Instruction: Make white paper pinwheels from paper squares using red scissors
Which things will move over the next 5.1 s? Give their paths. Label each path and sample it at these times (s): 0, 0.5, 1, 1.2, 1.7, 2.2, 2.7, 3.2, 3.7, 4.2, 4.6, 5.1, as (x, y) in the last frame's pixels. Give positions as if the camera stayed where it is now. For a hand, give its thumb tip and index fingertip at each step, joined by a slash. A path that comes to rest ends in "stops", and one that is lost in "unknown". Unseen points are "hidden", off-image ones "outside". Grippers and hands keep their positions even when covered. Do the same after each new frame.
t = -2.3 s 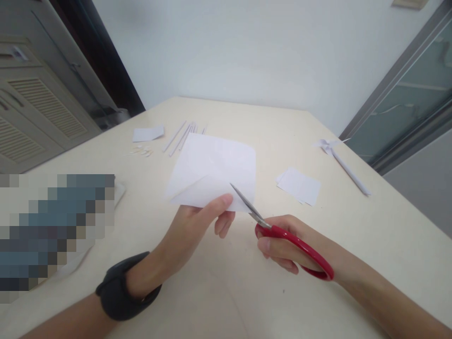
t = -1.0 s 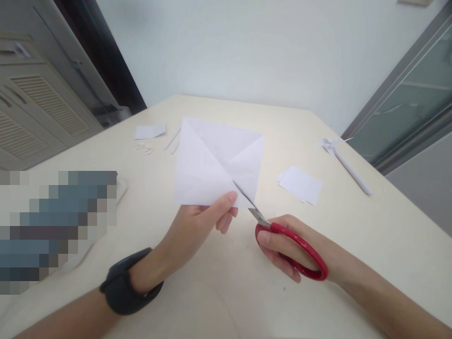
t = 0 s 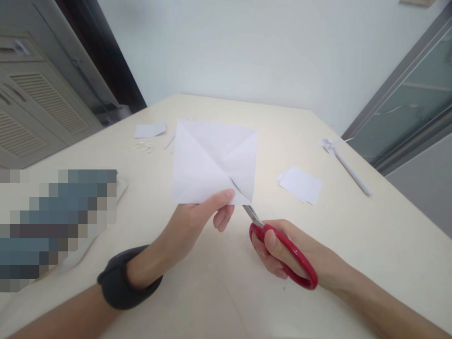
white creased paper square: (215, 163) (220, 166) (224, 168) (224, 167) (222, 168) (229, 175) (237, 181) (238, 181) (235, 180) (231, 183) (231, 184) (213, 163)
left hand: (230, 193)/(216, 221) (231, 197)/(213, 225) (234, 197)/(216, 227) (236, 196)/(219, 226) (230, 190)/(214, 222) (237, 197)/(216, 227) (248, 207)/(220, 238) (250, 208)/(220, 238) (249, 205)/(221, 238) (247, 204)/(222, 237) (238, 194)/(223, 227) (219, 179)/(205, 205)
right hand: (259, 239)/(272, 260) (261, 270)/(258, 270) (256, 247)/(259, 263) (248, 244)/(256, 256) (258, 236)/(269, 264) (259, 241)/(273, 259) (257, 236)/(268, 265) (253, 231)/(272, 265) (251, 231)/(281, 265) (253, 231)/(280, 267) (251, 230)/(280, 266) (252, 242)/(275, 273)

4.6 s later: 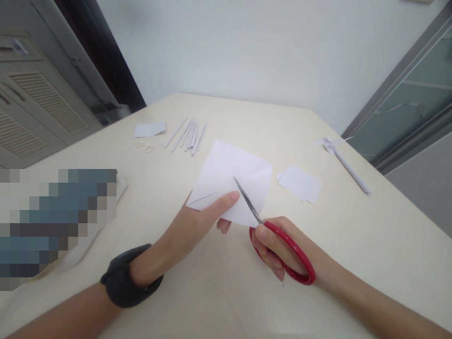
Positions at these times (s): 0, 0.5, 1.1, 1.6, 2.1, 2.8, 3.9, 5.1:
white creased paper square: (230, 183) (212, 162) (245, 225) (261, 186) (251, 191) (209, 160) (219, 166) (218, 166)
red-handled scissors: (267, 228) (264, 233) (290, 192) (314, 185) (306, 193) (284, 197) (270, 228) (271, 227)
left hand: (237, 193)/(223, 225) (219, 178)/(204, 203) (236, 223)/(243, 221) (248, 211)/(238, 221) (267, 228)/(246, 260) (233, 184)/(226, 219) (235, 199)/(216, 227) (235, 199)/(215, 227)
right hand: (250, 229)/(280, 263) (251, 240)/(274, 270) (279, 201)/(280, 213) (287, 196)/(287, 207) (276, 204)/(282, 213) (287, 191)/(266, 213) (265, 234)/(255, 255) (264, 234)/(254, 259)

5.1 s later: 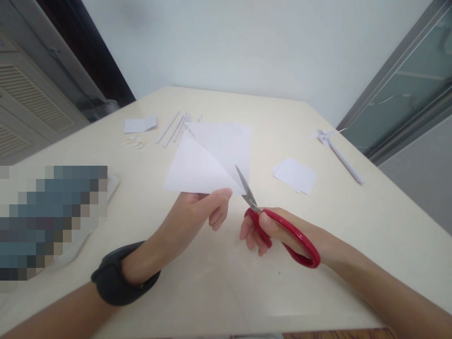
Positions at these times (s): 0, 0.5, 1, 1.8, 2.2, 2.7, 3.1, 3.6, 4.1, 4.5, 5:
white creased paper square: (211, 158) (214, 157) (213, 157) (210, 154) (214, 158) (217, 156) (216, 154) (226, 148) (234, 145) (233, 145) (223, 155)
red-handled scissors: (266, 217) (266, 216) (266, 215) (267, 211) (268, 213) (268, 213) (268, 212) (274, 207) (274, 200) (270, 199) (265, 206)
left hand: (230, 191)/(209, 219) (230, 191)/(209, 220) (230, 190)/(211, 219) (230, 189)/(211, 219) (231, 190)/(211, 220) (231, 190)/(212, 220) (231, 188)/(212, 218) (150, 183)/(126, 147) (207, 215)/(211, 194) (235, 176)/(231, 196) (238, 189)/(219, 215)
right hand: (258, 223)/(250, 248) (250, 229)/(259, 250) (251, 227)/(266, 249) (257, 212)/(264, 246) (262, 210)/(259, 246) (261, 212)/(265, 248) (261, 211)/(268, 247) (268, 204)/(274, 239) (268, 200)/(274, 231) (259, 199)/(262, 223) (253, 210)/(260, 234)

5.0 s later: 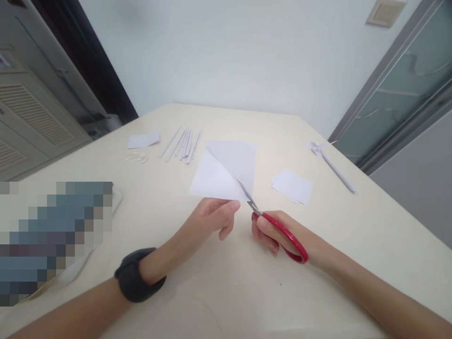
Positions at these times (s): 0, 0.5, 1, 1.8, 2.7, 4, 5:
white creased paper square: (225, 170) (219, 177) (219, 181) (221, 184) (222, 184) (221, 182) (234, 197)
red-handled scissors: (266, 218) (266, 231) (266, 236) (267, 242) stops
left hand: (240, 202)/(223, 228) (231, 204)/(217, 237) (233, 210)/(215, 244) (233, 214)/(214, 252) (233, 212)/(215, 250) (233, 211)/(214, 248) (245, 229)/(220, 265)
right hand: (255, 222)/(262, 246) (259, 225)/(259, 266) (256, 229)/(255, 273) (250, 244)/(258, 278) (247, 247)/(260, 282) (266, 226)/(270, 272) (265, 229)/(268, 275)

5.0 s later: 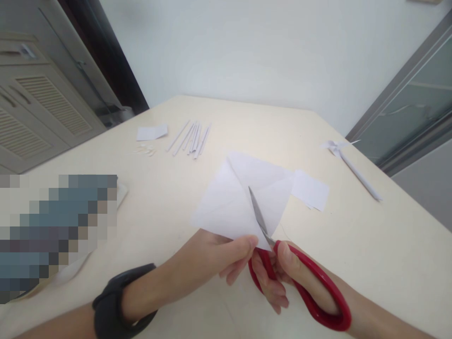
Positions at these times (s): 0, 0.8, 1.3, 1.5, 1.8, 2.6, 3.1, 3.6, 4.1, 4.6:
white creased paper square: (244, 200) (241, 198) (240, 198) (240, 197) (240, 197) (234, 189) (223, 174) (247, 226) (259, 201) (238, 190)
red-handled scissors: (282, 254) (282, 253) (281, 254) (281, 254) (279, 253) (275, 255) (276, 245) (303, 205) (317, 200) (305, 207)
left hand: (255, 238)/(226, 280) (258, 238)/(227, 281) (257, 237)/(228, 280) (256, 238)/(229, 281) (257, 237)/(230, 279) (240, 209)/(220, 244) (214, 181)/(196, 203) unknown
right hand: (281, 243)/(281, 297) (281, 253)/(284, 301) (275, 250)/(287, 309) (274, 248)/(287, 306) (272, 248)/(286, 306) (266, 255)/(263, 298) (260, 245)/(268, 282) (286, 213)/(281, 216) (288, 209)/(292, 218) (282, 215)/(287, 242)

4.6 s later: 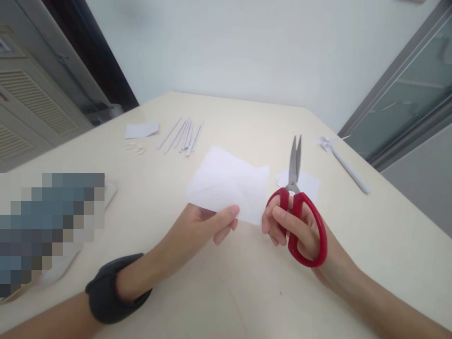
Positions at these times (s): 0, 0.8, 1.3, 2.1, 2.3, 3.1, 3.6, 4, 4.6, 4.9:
white creased paper square: (229, 186) (193, 162) (212, 171) (211, 173) (207, 174) (207, 171) (208, 169) (210, 167) (207, 173) (206, 174)
red-handled scissors: (295, 200) (270, 236) (270, 242) stops
left hand: (237, 207)/(221, 235) (212, 189)/(194, 212) (222, 199)/(205, 225) (223, 201)/(205, 227) (223, 200)/(206, 227) (222, 199)/(206, 226) (222, 199)/(204, 229) (221, 199)/(201, 230) (222, 199)/(200, 231) (219, 193)/(207, 219)
right hand: (272, 209)/(278, 234) (272, 245)/(247, 266) (268, 245)/(246, 275) (270, 240)/(250, 282) (265, 237)/(256, 286) (261, 237)/(268, 288) (259, 240)/(268, 287) (256, 244)/(266, 286) (255, 244)/(271, 283) (254, 246)/(265, 281)

